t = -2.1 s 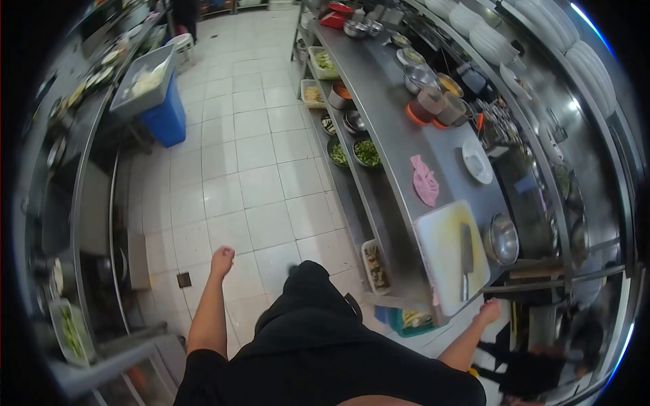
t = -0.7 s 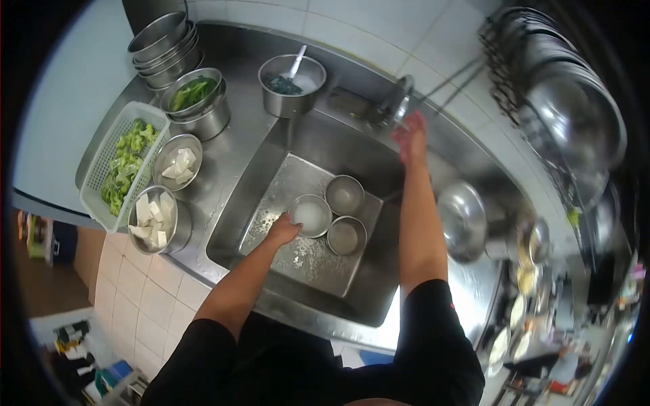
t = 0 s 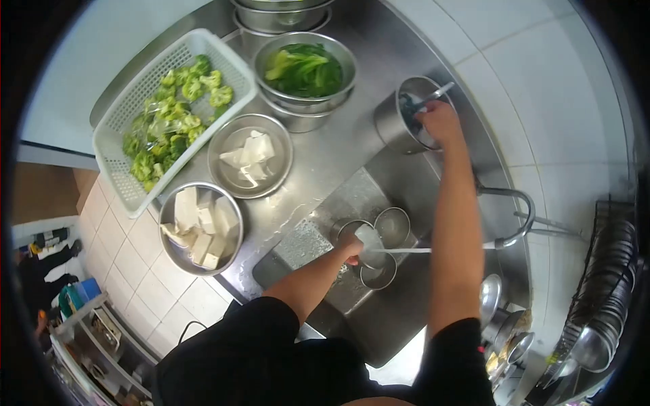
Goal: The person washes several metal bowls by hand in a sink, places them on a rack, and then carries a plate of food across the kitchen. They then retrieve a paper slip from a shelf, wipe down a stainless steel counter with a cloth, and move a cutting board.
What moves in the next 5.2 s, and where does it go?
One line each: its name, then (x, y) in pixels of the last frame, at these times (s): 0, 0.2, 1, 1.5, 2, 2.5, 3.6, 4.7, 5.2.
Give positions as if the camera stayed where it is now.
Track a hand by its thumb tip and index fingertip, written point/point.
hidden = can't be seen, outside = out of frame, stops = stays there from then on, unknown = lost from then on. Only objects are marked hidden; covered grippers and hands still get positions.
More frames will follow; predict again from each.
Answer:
small steel bowl: (368, 245) (374, 265) (343, 239) (340, 266) (371, 203) stops
cylindrical steel pot: (351, 234) (351, 234) (351, 234) (351, 234) (355, 238) (347, 256) (353, 258) (346, 272) (365, 257)
green scouring pad: (410, 107) (410, 108) (350, 240) (367, 244) (373, 238) (387, 296) (395, 270) (380, 296) (367, 292)
left hand: (360, 245)/(356, 246) (361, 256)/(364, 249) (344, 232)/(347, 217) (359, 261)/(353, 258) (358, 244)/(354, 243) (379, 259)/(372, 256) (360, 267)/(359, 245) (362, 275)/(358, 273) (371, 252)/(372, 255)
right hand: (419, 112)/(426, 109) (406, 125)/(413, 122) (344, 260)/(341, 246) (382, 252)/(373, 247) (379, 231)/(374, 231) (382, 293)/(383, 290) (393, 272)/(397, 267) (380, 294)/(379, 288) (385, 278)/(378, 269)

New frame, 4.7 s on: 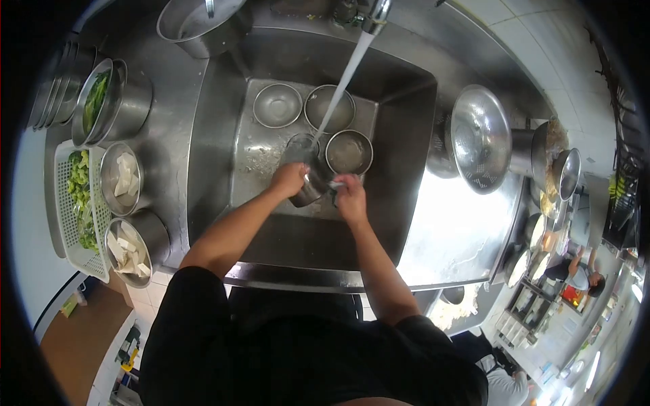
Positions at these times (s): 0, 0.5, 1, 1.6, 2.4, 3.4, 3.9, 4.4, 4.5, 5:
cylindrical steel pot: (307, 183) (302, 159) (276, 176) (297, 173) (285, 182) (250, 144) stops
cylindrical steel pot: (348, 152) (348, 152) (348, 152) (348, 152) (348, 152) (332, 156) (322, 185) (324, 155) (320, 145) (290, 196)
green scouring pad: (336, 189) (321, 193) (288, 156) (279, 205) hidden (203, 20) hidden hidden hidden (314, 182)
left hand: (307, 178)/(306, 178) (270, 155)/(280, 156) (279, 187)/(274, 186) (280, 175)/(266, 160) (263, 176)/(263, 161) (325, 175)/(327, 172) (315, 168)/(311, 173) (286, 152)/(295, 163) (304, 158)/(306, 167) (304, 193)/(296, 187)
right hand: (337, 185)/(332, 180) (330, 166)/(319, 161) (300, 180)/(291, 159) (281, 209)/(279, 201) (296, 196)/(290, 190) (178, 19)/outside (338, 163)/(333, 161) (355, 157)/(342, 151) (349, 162)/(334, 154) (325, 180)/(330, 159)

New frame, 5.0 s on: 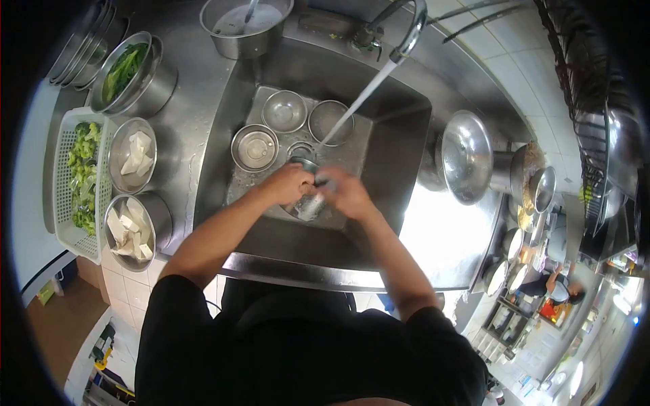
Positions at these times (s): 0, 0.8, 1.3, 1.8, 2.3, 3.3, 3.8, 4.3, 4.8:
cylindrical steel pot: (305, 191) (327, 149) (332, 177) (316, 175) (253, 139) stops
medium steel mixing bowl: (331, 122) (331, 122) (331, 122) (331, 122) (331, 122) (316, 174) (286, 149) (312, 153) (298, 182)
green scouring pad: (323, 183) (322, 168) (326, 168) (329, 168) (332, 169) (240, 20) (297, 25) (320, 125) (337, 200)
left hand: (313, 191)/(306, 186) (309, 161)/(286, 147) (301, 182)/(298, 152) (289, 177)/(290, 148) (254, 161)/(251, 156) (310, 163)/(313, 170) (281, 165)/(282, 150) (288, 167)/(296, 169) (274, 191)/(275, 176)
right hand: (334, 181)/(339, 164) (307, 180)/(313, 172) (305, 170)/(302, 166) (300, 182)/(303, 178) (338, 175)/(335, 163) (225, 25)/(223, 18) (267, 22)/(260, 9) (339, 146)/(324, 139) (327, 197)/(334, 185)

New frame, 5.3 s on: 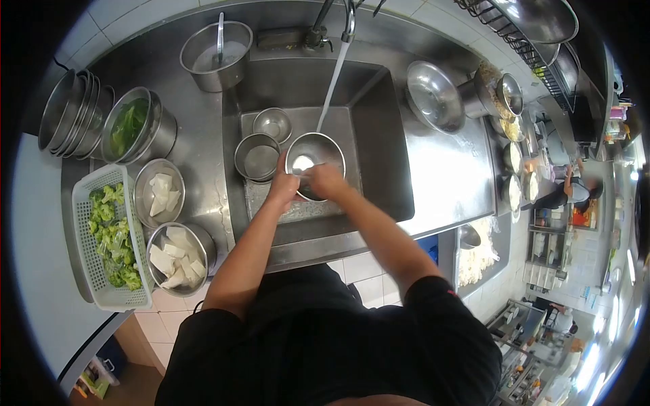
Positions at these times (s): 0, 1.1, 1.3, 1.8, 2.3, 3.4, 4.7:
cylindrical steel pot: (257, 157) (257, 157) (257, 157) (257, 157) (265, 149) (340, 94) (325, 120)
medium steel mixing bowl: (315, 164) (305, 100) (321, 91) (340, 101) (323, 116) (435, 160) (432, 158)
green scouring pad: (303, 178) (208, 63) stops
left hand: (303, 184)/(293, 154) (301, 125)/(309, 124) (329, 106)/(335, 100) (326, 82)/(334, 73) (263, 157)/(243, 150) (317, 88)/(320, 77) (309, 123)/(300, 111)
right hand: (315, 175)/(315, 168) (340, 60)/(332, 56) (348, 83)/(351, 67) (353, 107)/(354, 86) (347, 128)/(344, 126) (436, 190)/(445, 167) (321, 145)/(324, 144)

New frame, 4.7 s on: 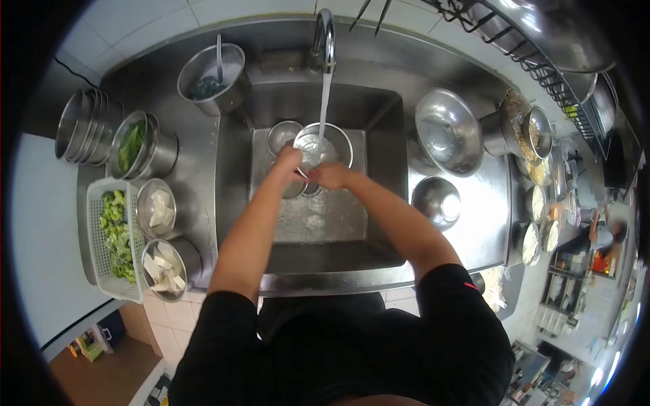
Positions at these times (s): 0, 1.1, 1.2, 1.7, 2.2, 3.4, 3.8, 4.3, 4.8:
small steel bowl: (285, 138) (285, 138) (285, 138) (285, 138) (285, 138) (285, 138) (285, 138) (284, 141) (320, 162)
cylindrical steel pot: (292, 185) (314, 121) (302, 109) (306, 140) (310, 121) (304, 156) (287, 169) (66, 111) (68, 122)
cylindrical steel pot: (323, 151) (363, 177) (324, 153) (62, 126) (77, 125) (77, 125) (77, 125) hidden hidden
left hand: (298, 156)/(294, 141) (307, 149)/(308, 148) (315, 138)/(316, 136) (311, 110)/(312, 98) (290, 116)/(305, 122) (286, 141)/(287, 146) (243, 150)/(253, 153) (50, 128)/(50, 130) (125, 101)/(116, 88)
right hand: (312, 180)/(317, 177) (388, 179)/(372, 173) (358, 152)/(351, 145) (59, 135)/(59, 132) (304, 152)/(317, 139) (320, 159)/(325, 160) (310, 176)/(292, 176) (284, 162)/(290, 162) (334, 180)/(337, 173)

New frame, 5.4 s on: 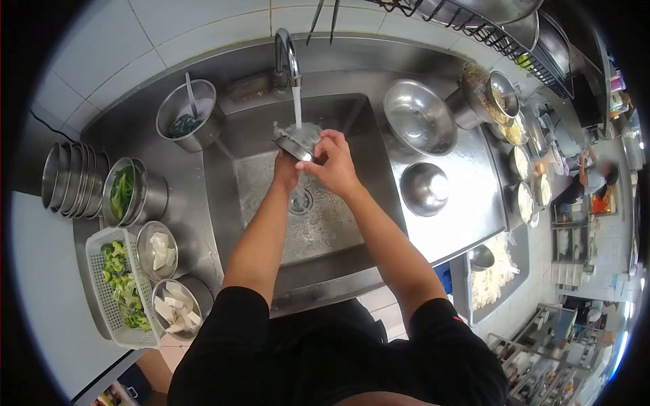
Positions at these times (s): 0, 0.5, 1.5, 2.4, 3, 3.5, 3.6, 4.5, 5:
small steel bowl: (298, 146) (292, 155) (259, 156) (423, 206) (508, 5) hidden hidden hidden hidden
second small steel bowl: (296, 149) (233, 179) (262, 159) (417, 222) hidden hidden hidden hidden hidden
medium steel mixing bowl: (425, 189) (425, 189) (425, 189) (415, 191) outside hidden hidden hidden hidden
wide steel basin: (419, 118) (419, 118) (419, 118) (419, 118) (419, 118) (419, 118) (420, 118) (291, 176) (277, 212)
green scouring pad: (184, 125) (184, 125) (184, 125) (184, 125) (184, 125) (184, 125) (184, 125) (184, 125) (182, 112)
left hand: (297, 147)/(297, 138) (240, 184)/(245, 179) (255, 167)/(251, 161) (397, 199)/(397, 197) (557, 65)/(559, 51) (502, 25)/outside (488, 19)/outside (278, 208)/(284, 202) (260, 226)/(240, 210)
right hand: (307, 164)/(320, 153) (313, 164)/(307, 164) (300, 142)/(296, 118) (450, 222)/(457, 194) (527, 24)/(544, 19) (485, 125)/(492, 124) (453, 144)/(459, 148) (242, 156)/(250, 143) (178, 97)/(180, 93)

